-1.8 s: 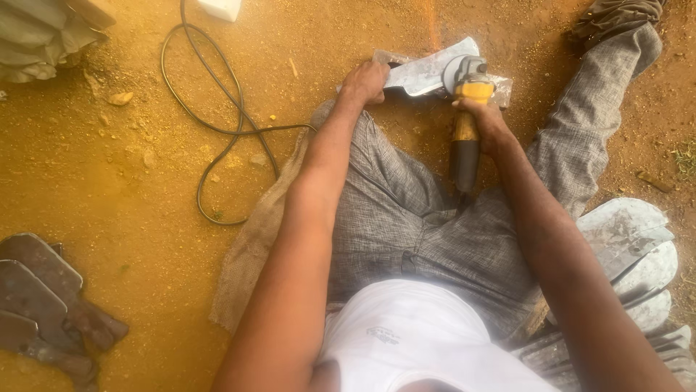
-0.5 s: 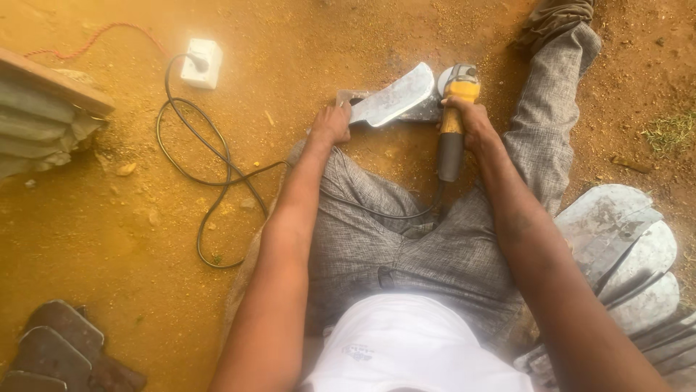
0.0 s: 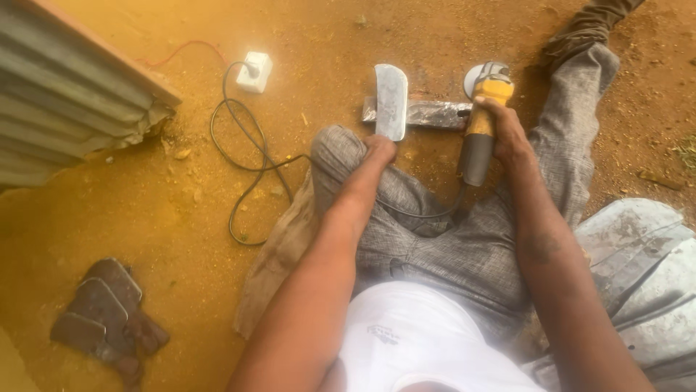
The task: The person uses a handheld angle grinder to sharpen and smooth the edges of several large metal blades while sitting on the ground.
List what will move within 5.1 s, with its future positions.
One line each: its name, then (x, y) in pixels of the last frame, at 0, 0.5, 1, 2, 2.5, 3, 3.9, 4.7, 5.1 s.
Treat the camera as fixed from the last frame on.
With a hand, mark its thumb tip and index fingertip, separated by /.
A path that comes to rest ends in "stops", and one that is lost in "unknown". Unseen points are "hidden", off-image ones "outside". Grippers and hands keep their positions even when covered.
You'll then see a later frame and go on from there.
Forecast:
yellow and black angle grinder: (483, 120) (459, 106) (428, 79) (421, 64) (423, 63) (424, 60) (422, 63) (425, 64) (432, 65)
broad curved silver metal blade: (391, 105) (388, 86) stops
left hand: (389, 155)/(385, 147) (444, 93)/(456, 108) (419, 71)/(431, 82) (413, 58)/(434, 76) (413, 55)/(433, 72) (411, 54)/(431, 68) (407, 63)/(429, 63) (415, 57)/(431, 70) (421, 57)/(435, 73)
right hand: (477, 101)/(475, 102) (453, 83)/(452, 90) (412, 58)/(422, 72) (401, 48)/(416, 64) (402, 46)/(416, 63) (403, 49)/(419, 65) (397, 57)/(418, 67) (399, 43)/(412, 59) (405, 44)/(417, 57)

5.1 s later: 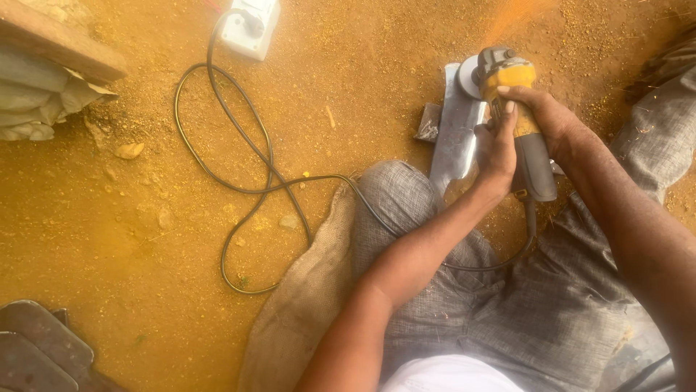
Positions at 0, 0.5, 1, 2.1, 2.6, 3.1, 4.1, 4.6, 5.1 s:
yellow and black angle grinder: (520, 120) (523, 154) (604, 211) (631, 221) (556, 173) (525, 146) (531, 157) (544, 157) (523, 138)
broad curved silver metal blade: (457, 126) (457, 126) (455, 130) (476, 143) (462, 135) stops
left hand: (508, 106)/(512, 123) (518, 141)/(517, 153) (447, 150)/(434, 134) (436, 162)/(431, 165) (544, 162)/(538, 174) (524, 141)/(526, 150) (526, 156)/(517, 154) (535, 149)/(541, 156) (511, 135)/(515, 146)
right hand: (500, 91)/(496, 99) (515, 127)/(500, 137) (620, 197)/(595, 180) (651, 216)/(630, 184) (563, 158)/(553, 155) (516, 131)/(512, 130) (518, 145)/(517, 143) (535, 142)/(530, 145) (511, 122)/(512, 122)

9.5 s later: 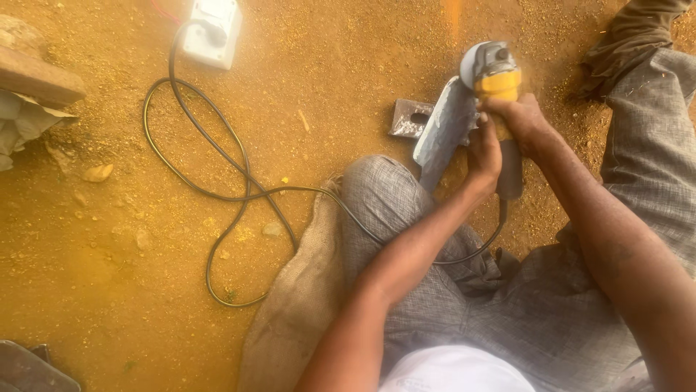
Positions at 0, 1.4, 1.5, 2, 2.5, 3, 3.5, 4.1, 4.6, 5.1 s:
yellow and black angle grinder: (501, 115) (466, 154) (465, 157) (484, 115) (487, 114) (486, 111) (489, 106) (500, 115) (575, 151) (637, 173)
left hand: (483, 113)/(504, 128) (459, 159)/(467, 148) (459, 155)/(468, 143) (470, 123)/(473, 122) (469, 116)/(475, 129) (470, 115)/(476, 125) (475, 110)/(478, 116) (493, 110)/(492, 135) (425, 126)/(413, 130) (393, 144)/(384, 143)
right hand: (486, 104)/(486, 103) (450, 153)/(461, 144) (449, 163)/(454, 152) (464, 115)/(472, 114) (468, 111)/(470, 107) (469, 104)/(474, 102) (474, 101)/(472, 99) (491, 95)/(483, 99) (574, 136)/(561, 121) (661, 161)/(634, 130)

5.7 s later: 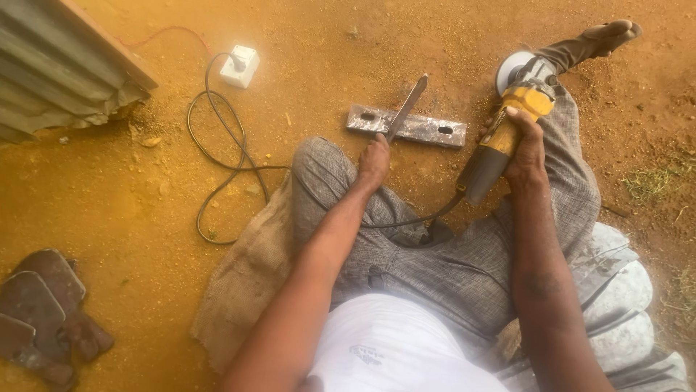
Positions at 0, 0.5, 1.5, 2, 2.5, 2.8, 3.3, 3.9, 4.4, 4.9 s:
yellow and black angle grinder: (509, 131) (502, 129) (478, 141) (455, 149) (457, 146) (450, 152) (449, 147) (437, 152) (423, 158) (432, 155)
broad curved silver metal blade: (406, 110) (402, 108) (403, 117) (398, 113) (399, 112) (396, 114) (395, 112) (390, 113) (387, 114) (394, 108)
left hand: (384, 147)/(379, 147) (382, 147)/(380, 145) (354, 137)/(353, 125) (353, 131)/(353, 135) (348, 133)/(354, 136) (348, 133)/(354, 137) (347, 134)/(355, 137) (350, 135)/(357, 136) (353, 134)/(358, 135) (347, 133)/(353, 137)
right hand: (506, 112)/(503, 106) (501, 111)/(498, 108) (472, 126)/(471, 124) (444, 133)/(451, 138) (444, 134)/(450, 136) (437, 141)/(443, 141) (436, 137)/(443, 138) (421, 142)/(425, 141) (410, 151)/(411, 148) (419, 143)/(422, 142)

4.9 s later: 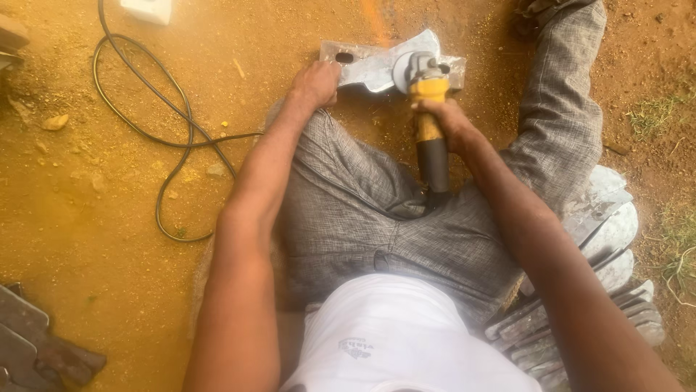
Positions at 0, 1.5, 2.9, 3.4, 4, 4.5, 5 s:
yellow and black angle grinder: (430, 120) (434, 117) (455, 108) (478, 108) (422, 94) (407, 64) (400, 54)
broad curved silver metal blade: (386, 66) (387, 70) (391, 79) (381, 68) (366, 75) stops
left hand: (317, 86)/(325, 91) (320, 87)/(325, 92) (322, 96)/(325, 87) (342, 110)/(339, 114) (422, 96)/(421, 96) (409, 65)/(414, 81) (400, 53)/(408, 67)
right hand: (415, 107)/(416, 102) (423, 106)/(426, 102) (450, 89)/(449, 87) (479, 90)/(477, 81) (414, 75)/(414, 75) (393, 42)/(399, 54) (383, 32)/(391, 45)

